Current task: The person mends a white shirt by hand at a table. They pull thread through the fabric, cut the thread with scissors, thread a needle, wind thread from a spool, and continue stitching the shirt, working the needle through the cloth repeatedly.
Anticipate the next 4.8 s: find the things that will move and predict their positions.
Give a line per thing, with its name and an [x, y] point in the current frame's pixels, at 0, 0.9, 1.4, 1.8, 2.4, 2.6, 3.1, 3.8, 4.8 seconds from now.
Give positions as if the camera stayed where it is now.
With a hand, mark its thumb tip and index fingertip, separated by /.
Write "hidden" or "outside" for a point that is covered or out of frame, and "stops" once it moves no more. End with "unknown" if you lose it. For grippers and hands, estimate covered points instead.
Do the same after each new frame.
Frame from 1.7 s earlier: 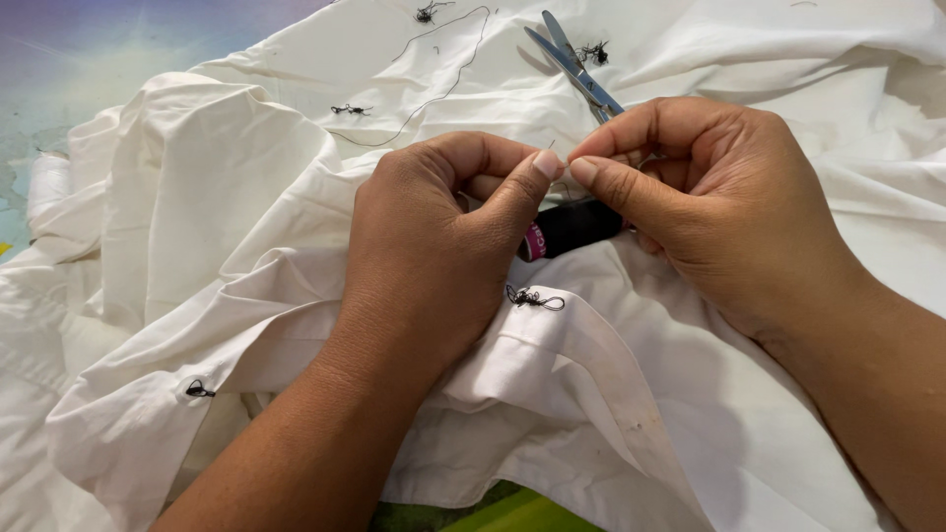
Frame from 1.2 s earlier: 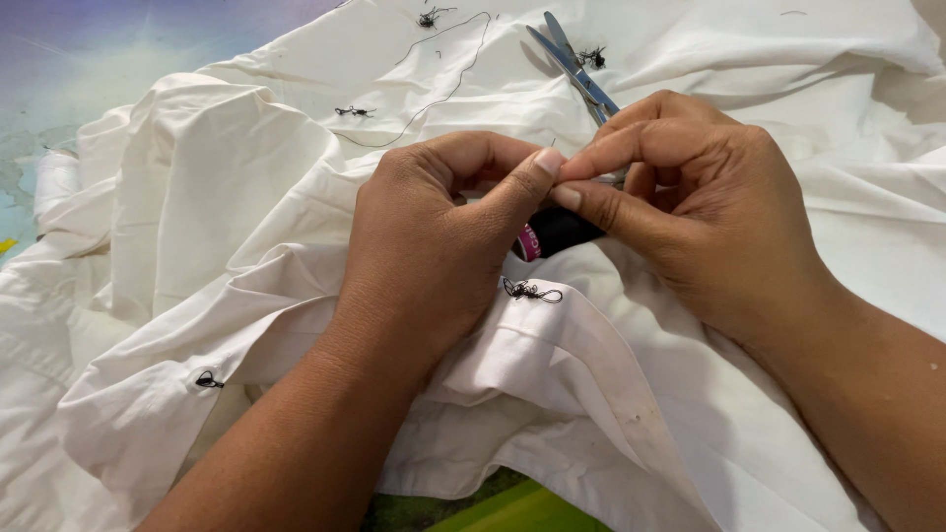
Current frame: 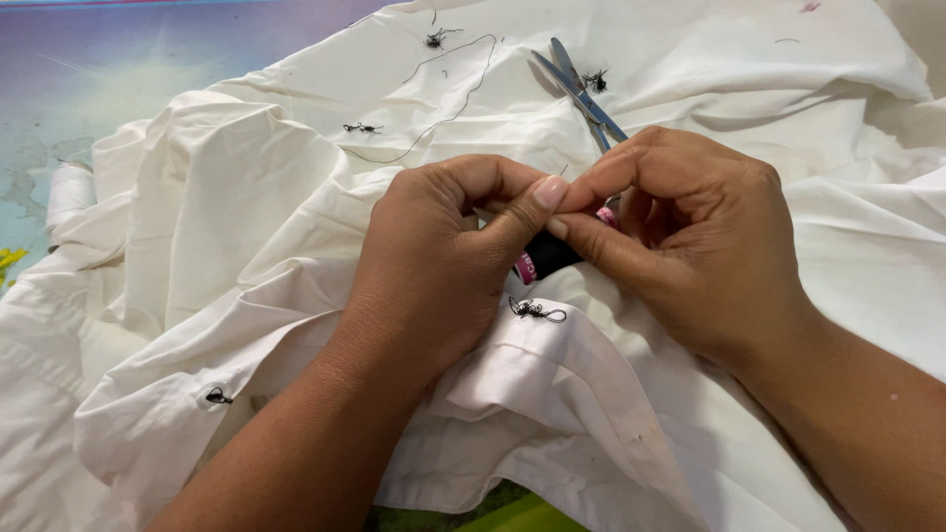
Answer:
right hand: [559, 226]/[566, 208] [576, 195]/[583, 191] [570, 208]/[584, 199] [567, 216]/[596, 164] [572, 202]/[577, 191] [576, 187]/[588, 192] [591, 168]/[596, 170] [582, 185]/[577, 184] [589, 184]/[569, 185]

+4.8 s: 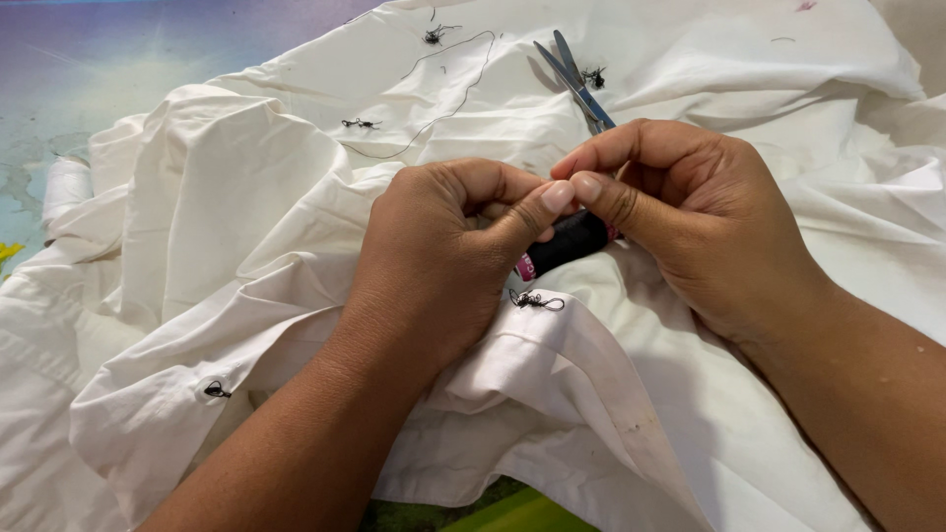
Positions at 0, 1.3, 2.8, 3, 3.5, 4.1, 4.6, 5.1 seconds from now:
sewing needle: [571, 180] [563, 181] [568, 180] [568, 187] [561, 178] [570, 182] [571, 175] [556, 208]
length of black sewing thread: hidden hidden hidden [570, 189] [569, 177] [574, 186] [571, 174] [556, 209]
left hand: [567, 194]/[558, 215] [562, 192]/[552, 221] [562, 194]/[558, 230] [558, 191]/[555, 216] [546, 186]/[541, 215] [558, 179]/[557, 211] [574, 203]/[573, 225] [551, 186]/[548, 209]
right hand: [586, 181]/[567, 183] [579, 191]/[567, 191] [574, 182]/[570, 196] [583, 173]/[579, 203] [597, 166]/[587, 152] [601, 194]/[583, 205] [593, 193]/[580, 190] [582, 226]/[569, 221]

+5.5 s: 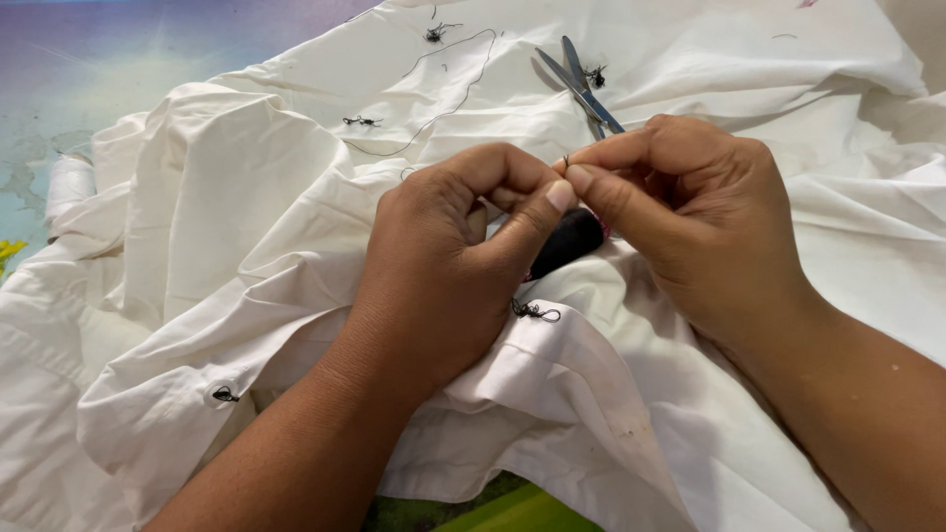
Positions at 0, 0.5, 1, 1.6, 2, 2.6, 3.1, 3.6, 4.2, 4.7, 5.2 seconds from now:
sewing needle: [566, 166] [560, 191] [553, 183] [574, 182] [573, 190] [575, 191] [579, 197] [583, 205] [572, 179] [564, 173] [542, 169]
length of black sewing thread: [566, 161] [560, 191] [566, 185] [574, 177] [575, 184] [575, 193] [579, 197] [577, 189] [574, 178] [561, 175] [550, 172]
left hand: [567, 191]/[562, 208] [550, 181]/[544, 199] [546, 182]/[532, 201] [566, 184]/[547, 194] [568, 187]/[559, 181] [565, 187]/[554, 198] [570, 192]/[571, 188] [569, 202]/[568, 199] [564, 179]/[560, 180] [550, 175]/[542, 190] [533, 165]/[529, 182]
right hand: [584, 181]/[575, 176] [583, 217]/[571, 200] [569, 194]/[561, 194] [584, 210]/[581, 202] [583, 214]/[584, 209] [584, 211]/[599, 212] [587, 214]/[603, 213] [582, 217]/[609, 222] [587, 182]/[585, 189] [583, 180]/[575, 182] [580, 186]/[582, 181]

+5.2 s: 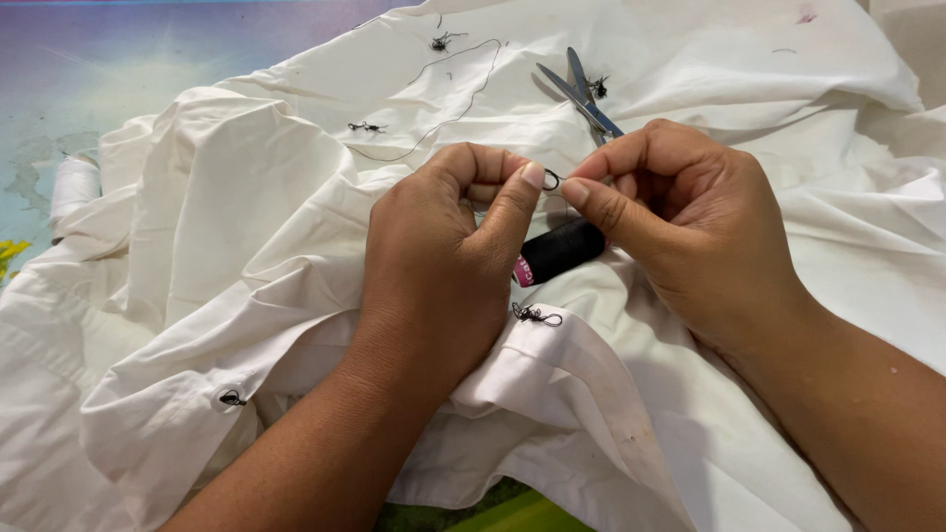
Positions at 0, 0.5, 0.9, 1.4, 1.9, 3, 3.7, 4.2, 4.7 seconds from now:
sewing needle: [544, 177] [559, 186] [563, 191] [549, 189] [560, 189] [557, 186] [563, 187] [559, 188] [545, 171]
left hand: [535, 174]/[530, 190] [550, 184]/[543, 201] [552, 190]/[548, 208] [541, 185]/[534, 213] [550, 187]/[542, 210] [548, 185]/[549, 211] [552, 189]/[545, 212] [550, 187]/[546, 214] [545, 182]/[545, 207]
right hand: [581, 194]/[583, 189] [564, 217]/[583, 206] [566, 211]/[582, 199] [554, 219]/[579, 198] [575, 187]/[582, 186] [564, 191]/[580, 179] [581, 182]/[580, 182] [579, 190]/[585, 183] [564, 212]/[571, 183]

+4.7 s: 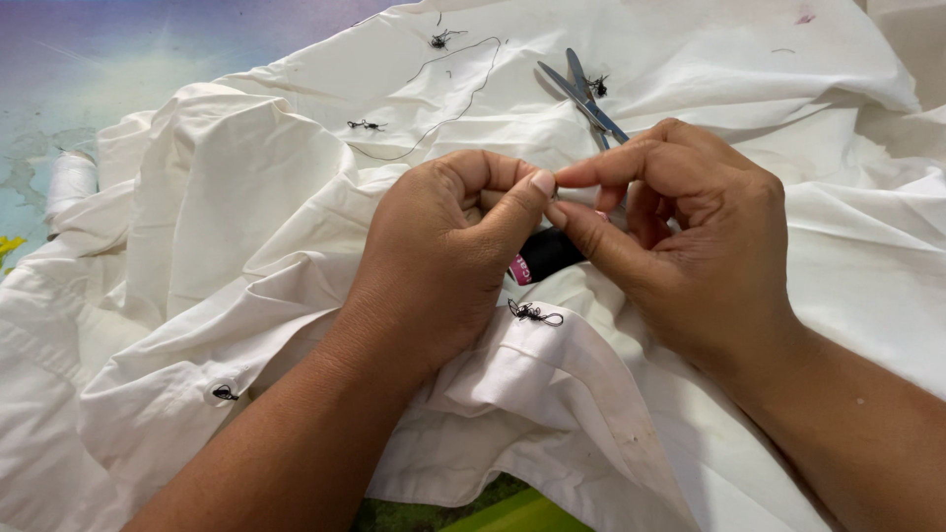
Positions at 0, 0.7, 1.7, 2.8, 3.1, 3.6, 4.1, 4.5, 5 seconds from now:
sewing needle: [544, 170] [560, 178] [544, 183] [553, 275] [536, 257] [528, 290] [509, 312] [451, 285] [399, 208]
length of black sewing thread: [554, 192] [566, 184] [599, 231] hidden hidden [528, 290] [514, 316] [499, 303] [542, 156]
left hand: [544, 180]/[544, 206] [553, 180]/[553, 206] [568, 226]/[574, 251] [549, 274]/[560, 309] [529, 269]/[544, 298] [514, 271]/[518, 315] [471, 268]/[396, 339] [415, 239]/[345, 284] [381, 197]/[391, 263]
right hand: [563, 211]/[570, 182] [578, 197]/[575, 183] [575, 254]/[564, 199] [571, 262]/[580, 298] [558, 253]/[535, 265] [547, 303]/[549, 298] [532, 349]/[572, 335] [560, 333]/[584, 334] [848, 49]/[796, 68]

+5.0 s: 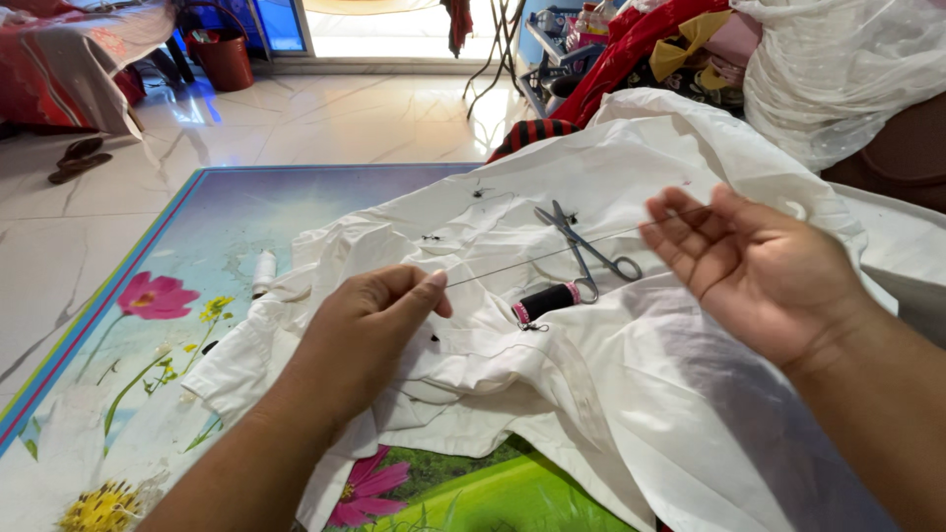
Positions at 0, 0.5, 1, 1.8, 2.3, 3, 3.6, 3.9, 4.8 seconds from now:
black thread spool with pink ends: [545, 301] [545, 301] [563, 232] [589, 210] stops
sewing needle: [446, 287] [414, 305] hidden hidden [541, 285] [540, 262] [632, 211] [679, 185] [639, 220]
length of black sewing thread: [540, 257] [547, 311] [527, 293] [493, 264] [542, 271] [600, 160] [625, 194] [635, 208] [644, 209]
white shirt: [554, 321] [554, 321] [554, 321] [554, 321] [554, 321] [554, 321] [554, 321] [570, 325] [546, 292]
left hand: [436, 279]/[437, 325] [406, 289]/[408, 334] [380, 291]/[386, 301] [476, 279]/[465, 218] [502, 297]/[518, 227] [542, 249]/[554, 135] [567, 226]/[551, 174] [556, 303]/[560, 296] [435, 199]/[422, 184]
right hand: [730, 196]/[701, 206] [634, 264]/[647, 267] [569, 254]/[574, 237] [498, 323]/[482, 242] [514, 331]/[507, 322] [542, 280]/[552, 239] [632, 213]/[637, 220] [706, 177]/[696, 189] [620, 183]/[633, 187]

